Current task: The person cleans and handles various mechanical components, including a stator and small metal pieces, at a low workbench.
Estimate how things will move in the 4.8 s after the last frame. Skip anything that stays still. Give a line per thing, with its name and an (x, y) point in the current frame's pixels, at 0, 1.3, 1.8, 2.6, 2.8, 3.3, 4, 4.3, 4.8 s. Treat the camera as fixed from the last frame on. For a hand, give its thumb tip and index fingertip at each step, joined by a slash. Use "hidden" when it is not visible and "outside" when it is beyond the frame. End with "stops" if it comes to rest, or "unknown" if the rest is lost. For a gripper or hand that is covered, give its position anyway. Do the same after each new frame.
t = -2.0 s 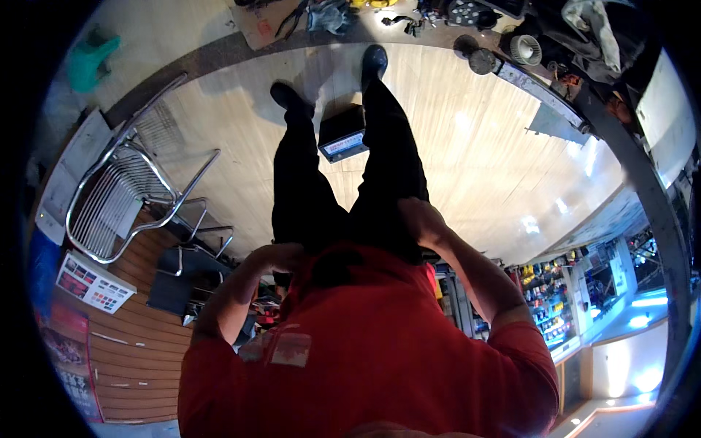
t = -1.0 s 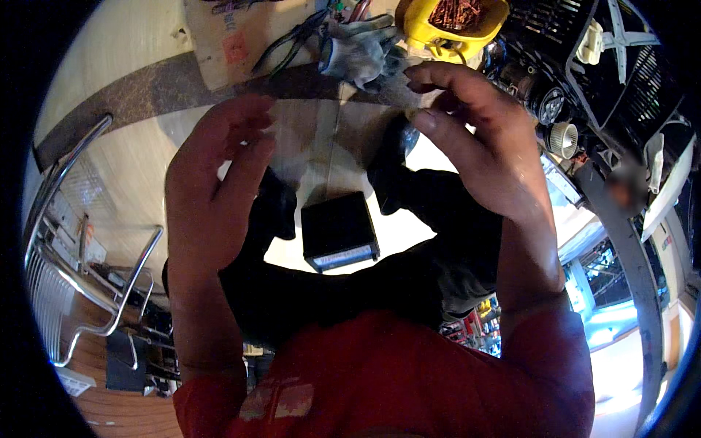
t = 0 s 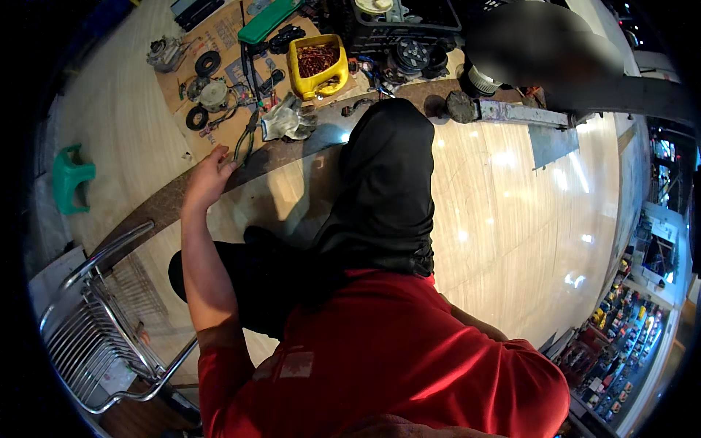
grey-white work glove with blue cuff: (285, 118) (285, 118) (285, 118) (281, 120) (297, 120) (252, 132) (217, 116) (232, 101) (295, 15)
left hand: (233, 164)/(225, 151) (214, 129)/(216, 117) (132, 148)/(148, 122) (180, 108)/(176, 100) (183, 100)/(177, 93) (203, 115)/(196, 112) (208, 147)/(208, 149) (227, 125)/(226, 128) (245, 139)/(249, 142)
right hand: (416, 289)/(412, 297) (461, 135)/(458, 134) (245, 72)/(250, 63) (282, 125)/(283, 117) (300, 118)/(297, 115) (254, 122)/(253, 115) (229, 106)/(233, 97) (246, 90)/(247, 81) outside

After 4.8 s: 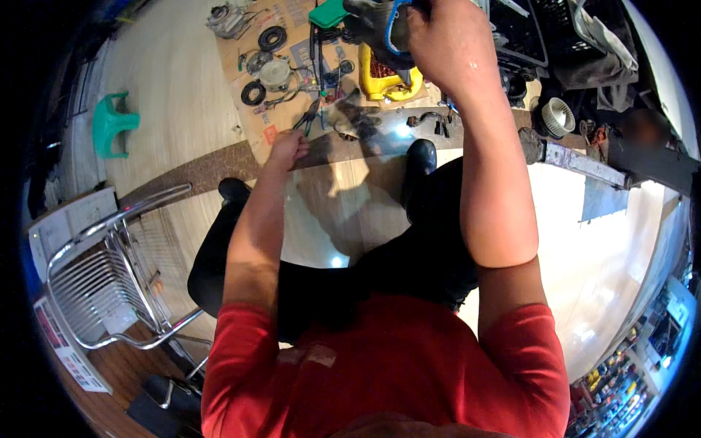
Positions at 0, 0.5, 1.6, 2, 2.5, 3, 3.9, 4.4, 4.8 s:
grey-white work glove with blue cuff: (378, 24) (390, 43) (321, 123) (336, 149) (352, 177) (360, 172) (312, 140) (310, 150) (292, 141)
grey-white work glove with blue cuff: (356, 123) (356, 123) (291, 131) (303, 133) (292, 143) (298, 144) (263, 123) (259, 117) (248, 115)
left hand: (300, 129)/(304, 132) (324, 122)/(321, 122) (290, 152)/(290, 158) (303, 159)/(305, 159) (279, 161)/(283, 155) (301, 163)/(306, 160) (252, 109)/(272, 91) (232, 112)/(258, 92) (215, 118)/(240, 86)
right hand: (424, 9)/(425, 6) (435, 30)/(440, 22) (318, 172)/(320, 168) (319, 174)/(324, 171) (307, 193)/(307, 184) (311, 186)/(309, 178) (278, 182)/(278, 175) (276, 185)/(275, 180) (271, 184)/(269, 177)

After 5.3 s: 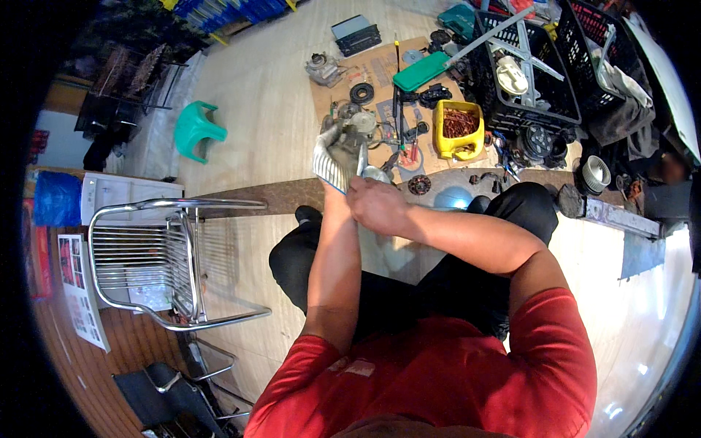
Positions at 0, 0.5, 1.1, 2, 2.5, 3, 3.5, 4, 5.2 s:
grey-white work glove with blue cuff: (376, 175) (366, 177) (352, 180) (364, 196) (369, 203) (361, 200) (362, 196) (346, 198) (362, 184)
grey-white work glove with blue cuff: (340, 151) (304, 128) (314, 132) (328, 146) (348, 146) (340, 147) (327, 135) (302, 131) (308, 133)
left hand: (326, 130)/(335, 120) (305, 101)/(314, 99) (335, 107)/(314, 103) (360, 128)/(329, 117) (378, 151)/(360, 148) (354, 118)/(352, 128) (293, 114)/(323, 96) (255, 123)/(288, 85) (306, 93)/(310, 91)
right hand: (358, 206)/(358, 202) (331, 171)/(339, 159) (347, 162)/(351, 156) (354, 183)/(359, 177) (357, 180)/(366, 172) (351, 176)/(355, 169) (352, 173)/(361, 165) (335, 182)/(341, 176) (333, 161)/(349, 162)

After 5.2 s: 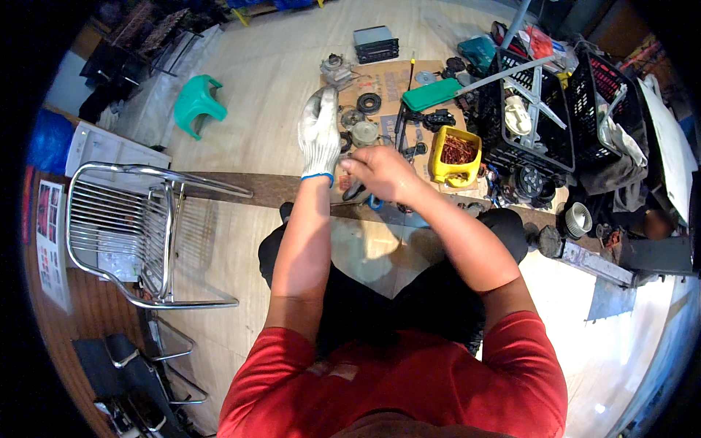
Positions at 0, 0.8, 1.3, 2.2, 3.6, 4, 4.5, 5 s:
grey-white work glove with blue cuff: (365, 193) (364, 187) (393, 156) (389, 143) (382, 109) (395, 113) (399, 116) (407, 99)
grey-white work glove with blue cuff: (320, 131) (305, 136) (336, 165) (348, 164) (372, 168) (383, 172) (386, 175) (392, 176)
left hand: (329, 91)/(331, 90) (315, 97)/(328, 98) (371, 148)/(364, 148) (378, 152)/(376, 145) (402, 153)/(396, 139) (412, 156)/(408, 144) (416, 159)/(411, 148) (425, 166)/(422, 152)
right hand: (342, 165)/(356, 170) (354, 156)/(364, 160) (398, 148)/(393, 126) (400, 147)/(391, 121) (413, 130)/(398, 119) (421, 115)/(408, 101) (386, 120)/(385, 89) (402, 69)/(380, 70)

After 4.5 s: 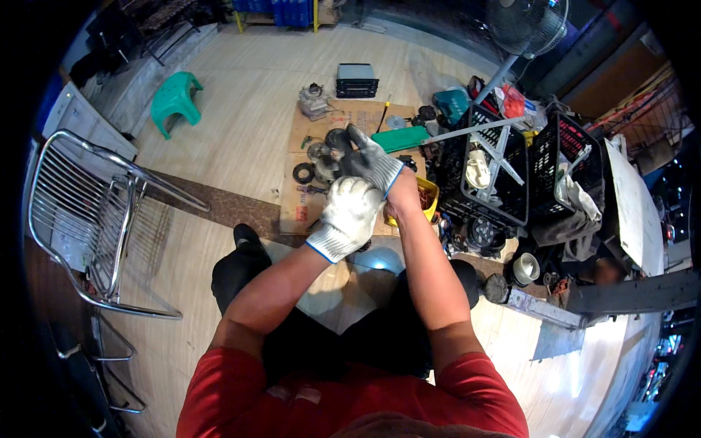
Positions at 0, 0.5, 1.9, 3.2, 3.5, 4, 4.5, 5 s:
grey-white work glove with blue cuff: (370, 161) (381, 147) (407, 153) (368, 165) (368, 175) (377, 177) (392, 150) (403, 159)
grey-white work glove with blue cuff: (348, 216) (354, 217) (354, 221) (326, 200) (343, 212) (338, 216) (318, 182) (308, 176)
left hand: (379, 204)/(376, 193) (387, 212)/(386, 198) (386, 213)/(385, 204) (365, 191)/(357, 192) (387, 212)/(372, 212) (376, 216)/(360, 221) (356, 158)/(359, 170) (341, 148)/(350, 157)
right hand: (358, 164)/(362, 133) (383, 117)/(363, 114) (397, 133)/(392, 112) (339, 152)/(345, 155) (348, 171)/(339, 152) (347, 160)/(362, 166) (430, 130)/(395, 115) (446, 142)/(424, 132)

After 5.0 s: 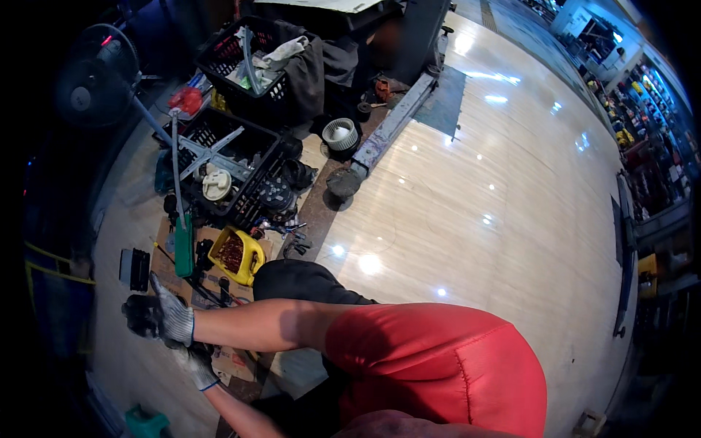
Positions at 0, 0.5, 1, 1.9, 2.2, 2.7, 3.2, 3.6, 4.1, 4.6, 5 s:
grey-white work glove with blue cuff: (162, 315) (176, 309) (169, 312) (181, 318) (173, 318) (168, 320) (175, 323) (174, 312) (212, 363) (220, 371) (210, 279)
grey-white work glove with blue cuff: (195, 364) (212, 362) (200, 368) (206, 363) (201, 372) (205, 377) (214, 377) (189, 375) (178, 388) (184, 395) (180, 431)
left hand: (173, 331)/(183, 320) (208, 328)/(218, 341) (186, 338)/(199, 338) (191, 329)/(205, 336) (177, 337)/(189, 331) (196, 342)/(205, 344) (211, 341)/(223, 350) (159, 370)/(166, 346) (151, 402)/(142, 362) (149, 394)/(146, 369) (138, 401)/(144, 390)
right hand: (153, 264)/(139, 295) (151, 265)/(140, 284) (143, 320)/(153, 320) (153, 318)/(164, 329) (151, 277)/(146, 308) (153, 264)/(140, 289) (144, 280)/(135, 310) (143, 296)/(147, 314) (201, 385)/(202, 384) (207, 395)/(212, 389) (198, 298)/(198, 284)

